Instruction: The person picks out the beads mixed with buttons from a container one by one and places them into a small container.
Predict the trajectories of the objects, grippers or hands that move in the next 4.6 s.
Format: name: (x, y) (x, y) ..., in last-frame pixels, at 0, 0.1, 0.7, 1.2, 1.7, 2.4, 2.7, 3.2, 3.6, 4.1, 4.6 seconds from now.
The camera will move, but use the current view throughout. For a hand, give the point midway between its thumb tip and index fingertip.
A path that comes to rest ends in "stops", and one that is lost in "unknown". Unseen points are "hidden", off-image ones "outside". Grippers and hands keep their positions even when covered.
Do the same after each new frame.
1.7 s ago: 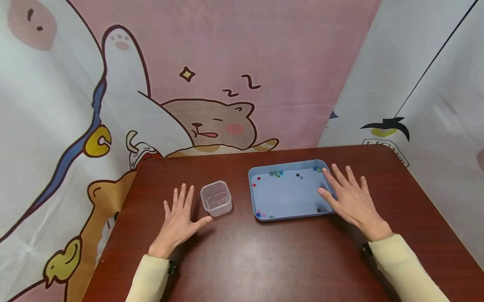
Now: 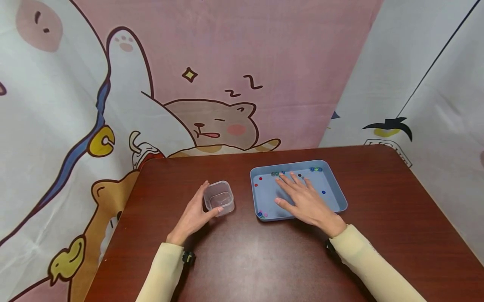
dark blue glass bead: (260, 214) (260, 214) (260, 214) (260, 214) (260, 213) (260, 202) (253, 194) (233, 189) (226, 193) (224, 195) (221, 197)
right hand: (281, 190) (279, 192) (268, 202) (264, 208) (263, 210) (264, 204) (257, 196) (239, 191) (231, 194) (230, 196) (243, 191)

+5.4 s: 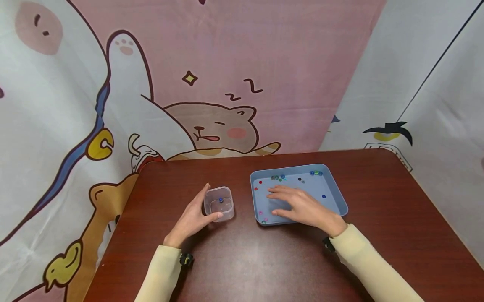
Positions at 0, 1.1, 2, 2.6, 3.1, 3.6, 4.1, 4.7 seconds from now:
green glass bead: (264, 221) (264, 221) (260, 218) (259, 214) (254, 204) (243, 200) (230, 200) (227, 199)
right hand: (275, 206) (268, 216) (265, 219) (264, 216) (259, 206) (248, 202) (234, 202) (232, 201)

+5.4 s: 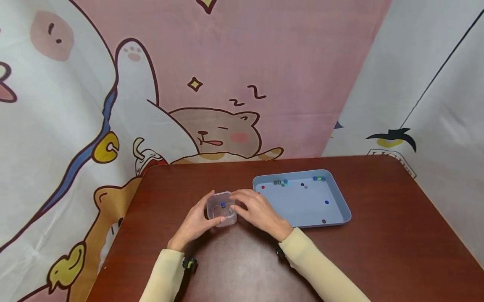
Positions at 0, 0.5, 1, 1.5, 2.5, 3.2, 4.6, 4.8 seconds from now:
right hand: (236, 203) (259, 195) (285, 186) (290, 186) stops

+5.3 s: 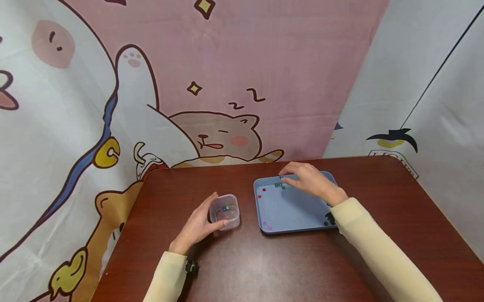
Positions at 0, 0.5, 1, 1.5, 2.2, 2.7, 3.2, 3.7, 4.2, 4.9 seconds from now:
light blue glass bead: (281, 177) (275, 180) (261, 190) (245, 198) (237, 206) (226, 214) stops
right hand: (287, 180) (279, 184) (266, 193) (249, 200) (241, 207) (243, 207) (262, 198) (288, 186) (295, 183) (290, 188)

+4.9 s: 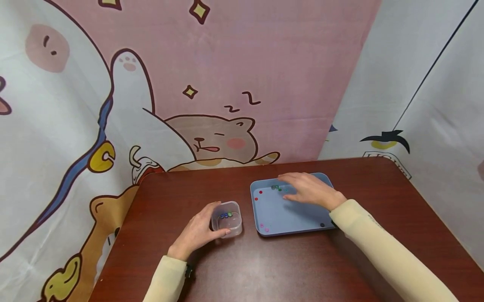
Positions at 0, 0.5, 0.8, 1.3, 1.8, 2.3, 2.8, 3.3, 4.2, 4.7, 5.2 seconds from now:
dark green glass bead: (277, 187) (277, 187) (277, 187) (277, 187) (277, 187) (277, 189) (276, 188) (276, 181) (269, 185) (255, 196) (239, 208)
right hand: (286, 190) (282, 191) (282, 191) (282, 191) (282, 192) (282, 192) (282, 190) (282, 184) (275, 188) (260, 199) (243, 211)

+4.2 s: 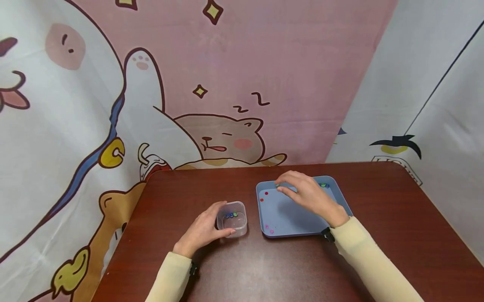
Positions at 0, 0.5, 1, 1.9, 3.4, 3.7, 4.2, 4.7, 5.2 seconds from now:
dark green glass bead: (276, 186) (262, 196) (246, 208) (238, 214) stops
right hand: (282, 189) (266, 200) (250, 211) (243, 217) (275, 200) (283, 197) (285, 193) stops

